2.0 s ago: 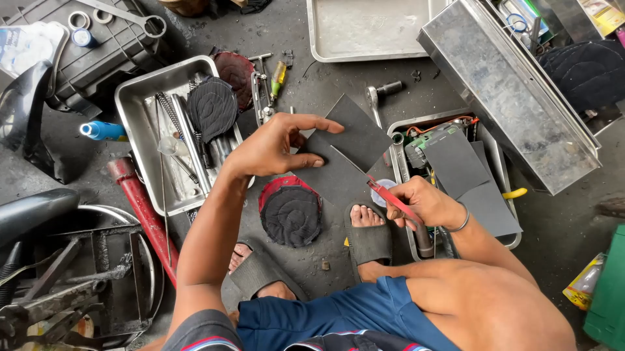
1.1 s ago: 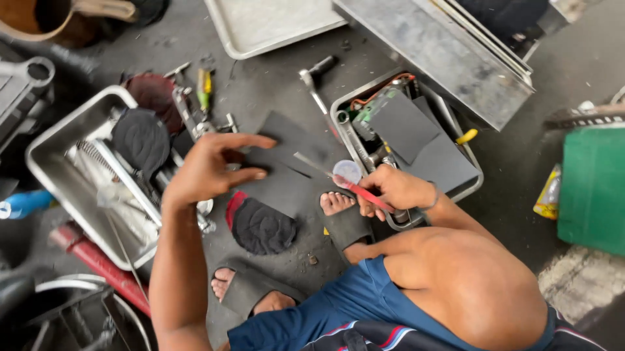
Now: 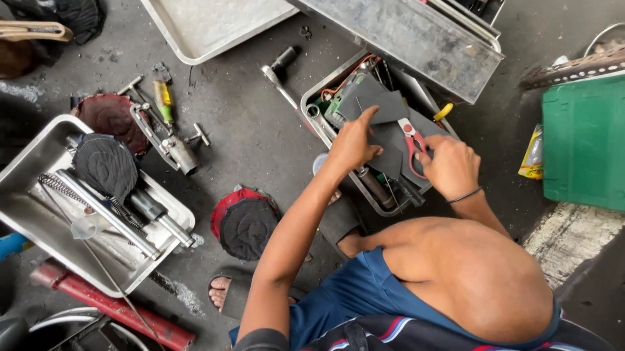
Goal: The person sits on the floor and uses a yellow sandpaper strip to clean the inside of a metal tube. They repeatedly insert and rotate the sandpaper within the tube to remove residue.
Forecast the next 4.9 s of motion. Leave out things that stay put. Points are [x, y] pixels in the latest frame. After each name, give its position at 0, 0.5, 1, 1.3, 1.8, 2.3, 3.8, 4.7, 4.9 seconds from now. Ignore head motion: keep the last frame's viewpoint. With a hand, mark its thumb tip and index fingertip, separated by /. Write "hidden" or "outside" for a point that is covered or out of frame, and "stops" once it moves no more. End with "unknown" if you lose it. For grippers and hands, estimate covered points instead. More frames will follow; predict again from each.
red-handled scissors: [412, 139] [383, 177] stops
gray sandpaper strip with yellow backing: [386, 125] [338, 149] [219, 137] [74, 241] [119, 243] [104, 275] [128, 283] [187, 272] [189, 263]
small gray sandpaper offcut: hidden [376, 100] [378, 113] stops
left hand: [380, 151]/[374, 108] [321, 145]/[314, 126] [227, 162]/[136, 118] [97, 268]/outside [123, 272]/[78, 251] [74, 299]/[78, 297] [120, 296]/[115, 287] [171, 280]/[179, 274] [142, 278]/[163, 272]
right hand: [421, 158]/[425, 145] [341, 154]/[343, 149] [231, 136]/[230, 100] [92, 228]/[75, 215] [128, 235]/[109, 204] [115, 269]/[113, 263] [144, 272]/[127, 267] [203, 289]/[166, 267] [205, 260]/[175, 258]

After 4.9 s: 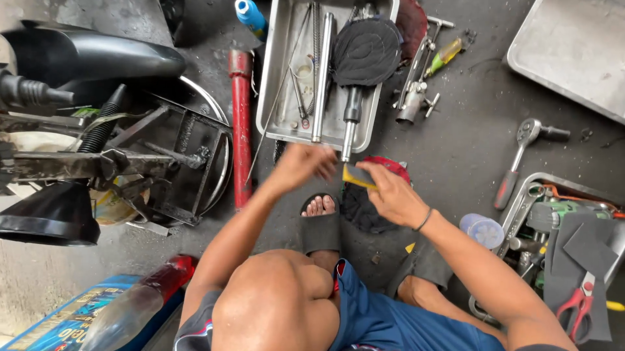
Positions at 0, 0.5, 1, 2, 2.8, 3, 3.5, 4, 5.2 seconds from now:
gray sandpaper strip with yellow backing: [359, 178] [393, 163] [447, 145] [506, 230] [483, 225] [483, 226] [486, 221] [489, 219] [487, 207]
chrome metal tube: [322, 78] [325, 77] [355, 96] [364, 177] [355, 171] [355, 170] [353, 169] [354, 168] [374, 186]
left hand: [331, 150]/[336, 162] [323, 124]/[326, 123] [390, 131]/[378, 128] [414, 191]/[411, 187] [406, 191]/[406, 183] [404, 190]/[403, 183] [398, 189]/[401, 180] [402, 187]/[404, 179] [413, 194]/[454, 168]
right hand: [370, 189]/[357, 164] [396, 159]/[383, 154] [458, 161]/[444, 134] [503, 244]/[492, 219] [479, 238]/[470, 215] [479, 237]/[470, 217] [477, 232]/[472, 219] [483, 224]/[477, 221] [493, 216]/[491, 204]

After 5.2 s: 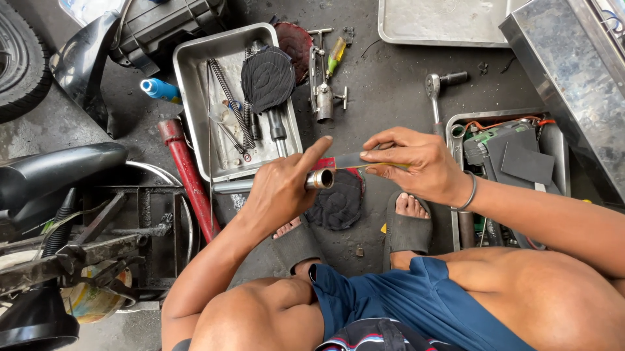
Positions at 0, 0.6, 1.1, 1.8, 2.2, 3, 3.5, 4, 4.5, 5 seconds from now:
gray sandpaper strip with yellow backing: [361, 161] [357, 173] [342, 172] [354, 161] [341, 181] [340, 179] [348, 194] [350, 187] [368, 202] [410, 224]
chrome metal tube: [271, 183] [293, 193] [290, 194] [289, 190] [267, 189] [255, 194] [254, 198] [248, 192] [284, 187] [386, 210]
left hand: [312, 177]/[326, 141] [333, 186]/[337, 180] [325, 178]/[326, 178] [326, 175]/[323, 173] [316, 177]/[310, 180] [314, 179]/[307, 178] [314, 206]/[313, 200] [315, 200]/[312, 193] [340, 206]/[342, 192] [424, 231]/[381, 216]
right hand: [370, 166]/[362, 157] [359, 185]/[356, 172] [362, 178]/[359, 175] [360, 162]/[351, 153] [354, 178]/[348, 178] [350, 188]/[332, 183] [369, 208]/[328, 202] [360, 197]/[327, 193] [383, 209]/[356, 211] [400, 277]/[422, 237]

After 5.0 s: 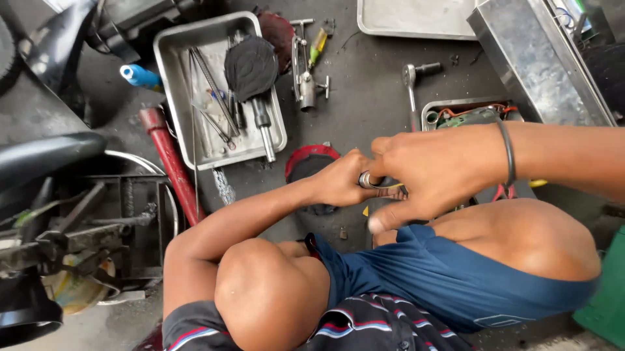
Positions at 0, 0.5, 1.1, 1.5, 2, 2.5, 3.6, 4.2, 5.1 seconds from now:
gray sandpaper strip with yellow backing: [383, 185] [366, 191] [365, 198] [371, 184] [370, 182] [368, 179] [374, 195] [375, 188] [376, 175]
chrome metal tube: [363, 179] [323, 179] [349, 192] [336, 181] [339, 186] [333, 175] [330, 184] [344, 198] [325, 177]
left hand: [397, 197]/[358, 186] [366, 196]/[366, 190] [363, 228]/[339, 218] [374, 192]/[368, 190] [375, 205]/[370, 200] [370, 178]/[364, 179] [370, 206]/[354, 200] [352, 225]/[341, 217] [364, 187]/[358, 185]
right hand: [375, 231]/[394, 198] [359, 211]/[381, 194] [368, 203]/[377, 205] [368, 190]/[382, 200] [372, 198]/[384, 206] [369, 180]/[367, 193] [370, 198]/[369, 207] [351, 207]/[358, 212] [368, 181]/[366, 194]

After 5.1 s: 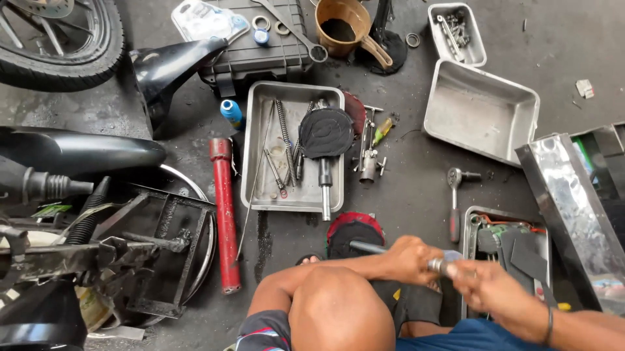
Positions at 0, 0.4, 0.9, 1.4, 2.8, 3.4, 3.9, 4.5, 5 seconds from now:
chrome metal tube: [395, 255] [393, 254] [420, 273] [399, 256] [421, 263] [421, 276] [395, 258] [394, 261] [397, 252]
left hand: [438, 278]/[430, 274] [432, 282]/[427, 273] [433, 294]/[432, 289] [439, 282]/[426, 273] [436, 287]/[418, 275] [429, 304]/[431, 296] [425, 272]/[421, 269] [426, 278]/[420, 280] [431, 275]/[426, 272]
right hand: [448, 274]/[439, 285] [439, 277]/[430, 282] [449, 287]/[436, 288] [443, 272]/[436, 278] [445, 276]/[432, 280] [449, 292]/[426, 285] [440, 278]/[433, 276] [447, 280]/[433, 285] [446, 274]/[446, 282]

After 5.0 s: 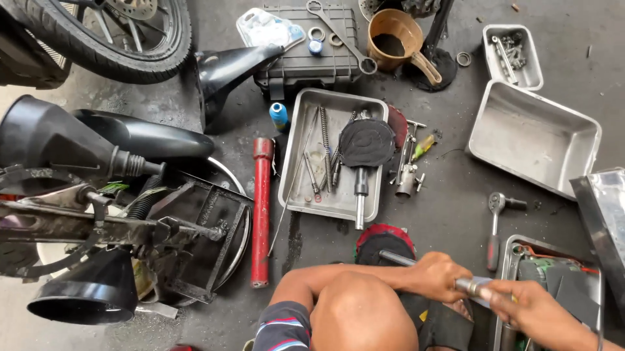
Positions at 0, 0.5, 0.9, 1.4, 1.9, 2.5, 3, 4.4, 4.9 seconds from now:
gray sandpaper strip with yellow backing: [490, 292] hidden hidden hidden [487, 314] [489, 321] [487, 313] [469, 308] [491, 331]
chrome metal tube: [430, 272] [453, 302] [426, 281] [428, 276] [430, 276] [430, 280] [432, 275] [419, 274] [420, 271]
left hand: [466, 301]/[460, 297] [461, 334]/[454, 316] [450, 323]/[444, 311] [460, 316]/[451, 310] [465, 297]/[454, 296] [475, 303]/[453, 303] [474, 292]/[449, 296] [458, 290]/[441, 292] [455, 289]/[425, 287]
right hand: [483, 302]/[481, 311] [484, 328]/[477, 328] [483, 324]/[476, 335] [477, 315]/[473, 317] [478, 313]/[478, 323] [482, 324]/[490, 344] [481, 311]/[467, 318] [470, 303]/[465, 308] outside/[484, 314]

